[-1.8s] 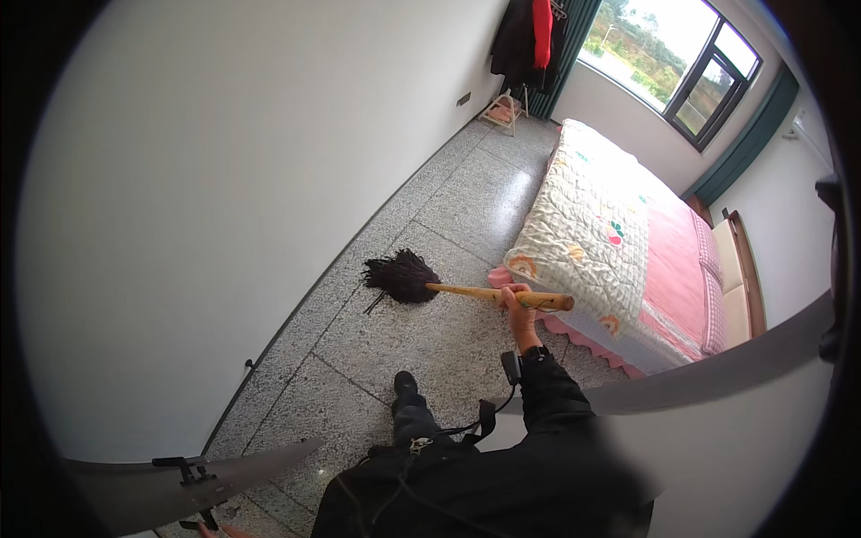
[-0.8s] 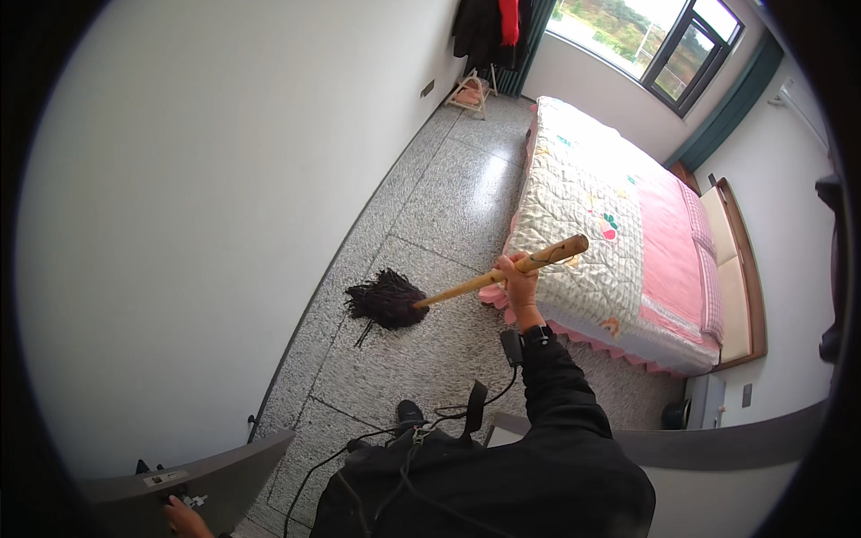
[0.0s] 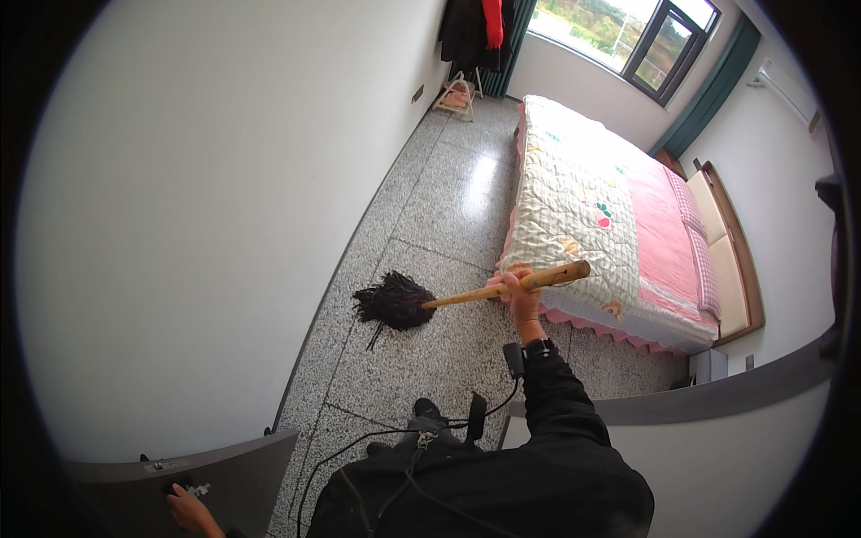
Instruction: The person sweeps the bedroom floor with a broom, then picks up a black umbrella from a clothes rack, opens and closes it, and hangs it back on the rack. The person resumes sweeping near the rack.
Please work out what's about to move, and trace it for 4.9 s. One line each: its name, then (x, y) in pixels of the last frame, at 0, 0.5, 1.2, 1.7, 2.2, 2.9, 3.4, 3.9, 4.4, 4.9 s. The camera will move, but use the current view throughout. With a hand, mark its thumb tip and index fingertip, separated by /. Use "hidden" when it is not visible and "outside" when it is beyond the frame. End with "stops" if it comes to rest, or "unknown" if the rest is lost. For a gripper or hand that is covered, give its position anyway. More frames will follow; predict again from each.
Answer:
wooden-handled string mop: (460, 299) (462, 290) (430, 315) (394, 334) (267, 399) (269, 409) (312, 305) (347, 235) (309, 310) (290, 368)
left hand: (172, 485)/(178, 500) (174, 488)/(178, 501) (435, 351)/(421, 324) (346, 433)/(350, 420) (235, 533)/(231, 513) outside (271, 418)/(279, 422) (338, 309)/(330, 307) (278, 422)/(275, 415) (265, 504)/(261, 495)
right hand: (507, 276)/(512, 276) (487, 266)/(494, 268) (402, 348)/(403, 340) (369, 387)/(371, 380) (279, 461)/(275, 455) (279, 487)/(278, 483) (314, 373)/(312, 368) (355, 279)/(347, 271) (314, 369)/(308, 361) (300, 447)/(295, 438)

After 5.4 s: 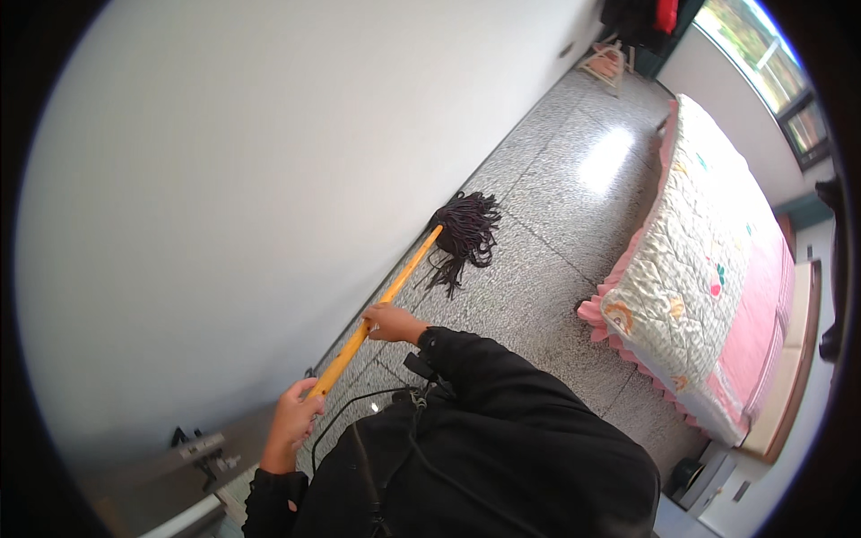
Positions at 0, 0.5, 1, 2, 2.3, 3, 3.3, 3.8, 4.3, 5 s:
wooden-handled string mop: (402, 278) (472, 189) (499, 124) (495, 168) (455, 240) (480, 206) (524, 142) (532, 116) (471, 180) (412, 278)
left hand: (321, 398)/(317, 382) (411, 256)/(405, 251) (459, 163)/(452, 162) (402, 251)/(398, 248) (351, 376)/(353, 374) (389, 322)/(391, 333) (458, 201)/(461, 209) (479, 148)/(477, 156) (363, 253)/(367, 261) (276, 410)/(278, 414)
right hand: (371, 333)/(367, 318) (572, 314)/(571, 319) (569, 330)/(567, 331) (582, 263)/(581, 265) (568, 272)/(567, 274) (584, 251)/(583, 253) (612, 249)/(610, 253) (618, 271)/(616, 275) (585, 264)/(584, 267) (569, 255)/(570, 258)

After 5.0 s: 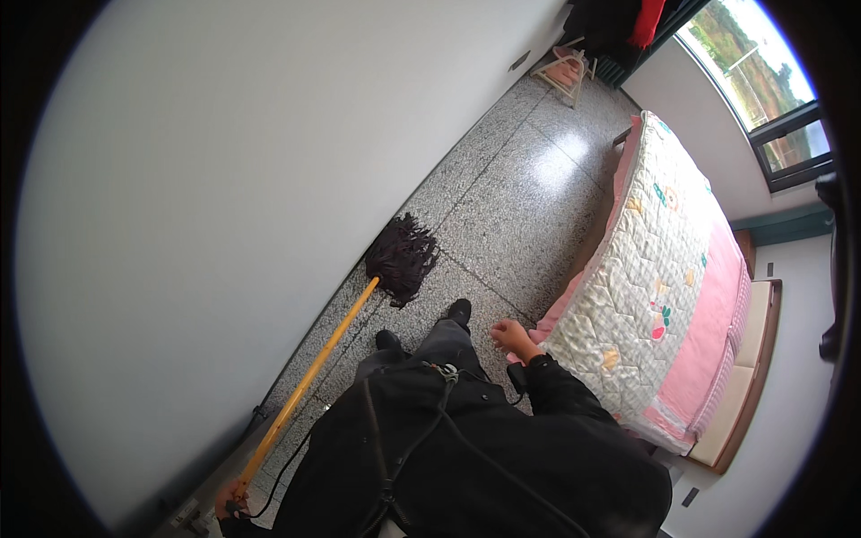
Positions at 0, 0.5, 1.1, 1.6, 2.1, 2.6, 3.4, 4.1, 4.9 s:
wooden-handled string mop: (332, 344) (377, 270) (477, 162) (517, 90) (549, 65) (564, 89) (555, 160) (596, 118) (617, 124)
left hand: (232, 479)/(234, 481) (265, 402)/(273, 409) (397, 242)/(401, 251) (458, 118)/(460, 126) (513, 84)/(509, 90) (551, 128)/(543, 135) (594, 227)/(575, 228) (613, 123)/(604, 125) (611, 125)/(604, 125)
right hand: (489, 331)/(490, 331) (535, 288)/(533, 289) (574, 283)/(572, 285) (602, 249)/(599, 253) (606, 225)/(604, 228) (611, 158)/(610, 161) (542, 217)/(529, 215) (567, 155)/(566, 151) (585, 151)/(583, 146)

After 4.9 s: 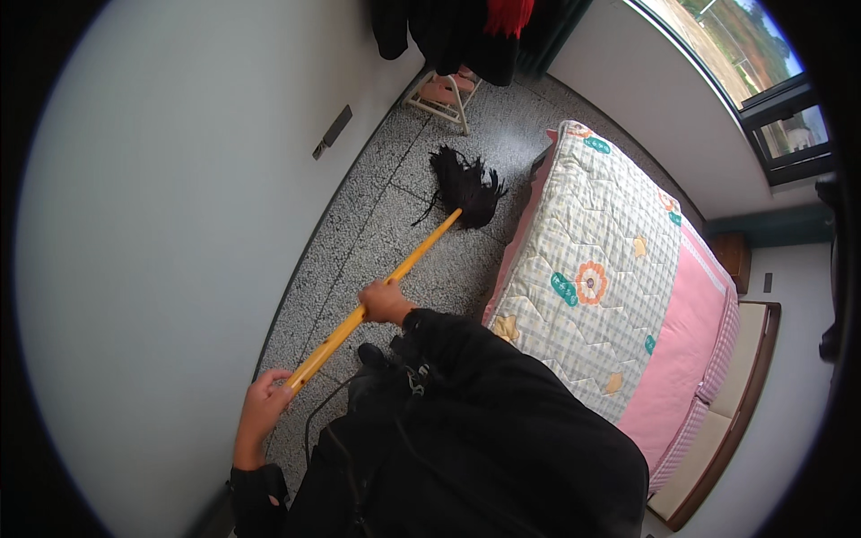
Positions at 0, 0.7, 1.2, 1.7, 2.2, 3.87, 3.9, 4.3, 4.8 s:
wooden-handled string mop: (410, 262) (407, 263) (506, 165) (541, 95) (579, 54) (599, 53) (598, 53) (601, 45) (602, 38)
white clothes rack with hanging clothes: (451, 38) (451, 38) (451, 38) (451, 38) (451, 38) outside outside outside outside
left hand: (288, 387)/(291, 375) (295, 350)/(300, 333) (430, 206)/(431, 196) (501, 97)/(503, 97) (553, 30)/(553, 34) (459, 0)/outside outside outside outside/(418, 1)
right hand: (363, 319)/(367, 304) (350, 303)/(356, 292) (442, 199)/(447, 192) (496, 121)/(496, 117) (538, 67)/(546, 59) (598, 49)/(602, 52) (598, 49)/(602, 52) (600, 30)/(604, 35) (594, 17)/(599, 21)

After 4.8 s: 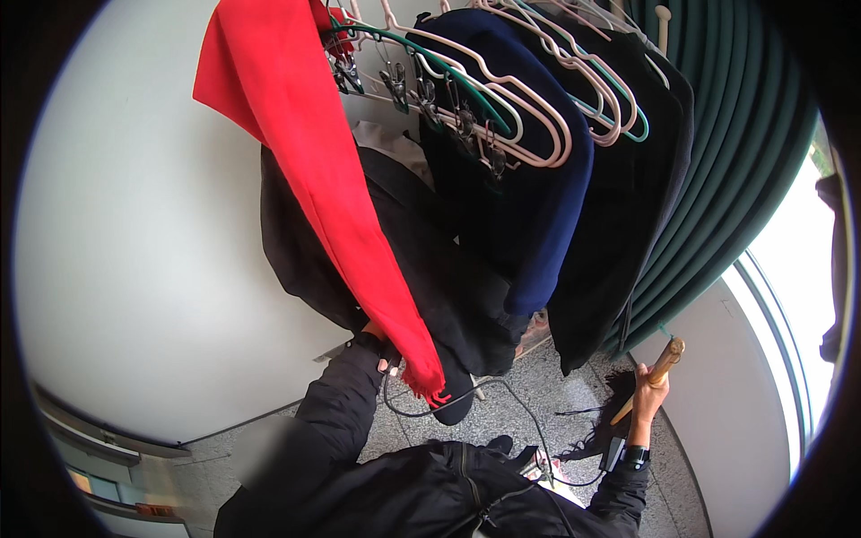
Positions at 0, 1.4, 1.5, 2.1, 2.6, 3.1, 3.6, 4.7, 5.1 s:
wooden-handled string mop: (627, 408) (621, 424) (621, 426) (627, 419) (663, 377) (714, 304) (705, 267) (621, 189) (621, 169)
white clothes rack with hanging clothes: (451, 202) (316, 284) (285, 309) (188, 366) (219, 336) stops
long black umbrella: hidden (515, 353) (515, 353) (515, 353) (515, 353) (515, 353) (523, 155) (545, 76) hidden
left hand: (398, 300)/(395, 296) (360, 363)/(360, 362) (346, 384)/(347, 383) (264, 490)/(267, 492) outside (434, 521)/(438, 523) (495, 376)/(483, 366) (527, 278)/(495, 270) (588, 264)/(546, 288)
right hand: (644, 365)/(648, 374) (634, 375)/(638, 381) (632, 375)/(636, 382) (615, 375)/(621, 378) (614, 375)/(620, 369) (648, 324)/(649, 319) (648, 290)/(650, 290) (599, 160)/(599, 164) (598, 203)/(599, 209)

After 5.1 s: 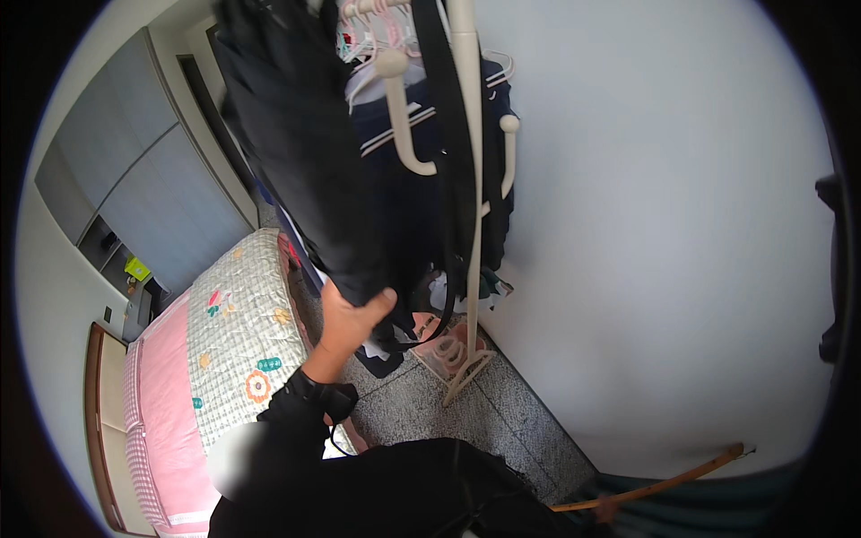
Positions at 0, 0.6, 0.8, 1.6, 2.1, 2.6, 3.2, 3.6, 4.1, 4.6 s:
wooden-handled string mop: (639, 492) (649, 509) (649, 509) hidden hidden hidden hidden hidden hidden hidden
long black umbrella: (309, 148) (265, 110) (260, 86) (270, 35) (219, 114) (143, 246) (142, 388) (143, 399) (141, 410) (144, 417)
left hand: (389, 291)/(371, 262) (308, 145)/(288, 106) (286, 100)/(283, 64) (305, 51)/(313, 44) (246, 118)/(255, 102) (157, 240)/(167, 231) (142, 403)/(138, 394) (164, 426)/(162, 425) (159, 444)/(155, 445) (177, 431)/(174, 435)
right hand: (618, 484)/(614, 487) (552, 349)/(549, 344) (473, 273)/(479, 232) (519, 20)/outside outside (269, 328)/(250, 274) (272, 416)/(257, 407) (274, 418)/(260, 430) (263, 435)/(251, 430) (258, 440)/(252, 434)

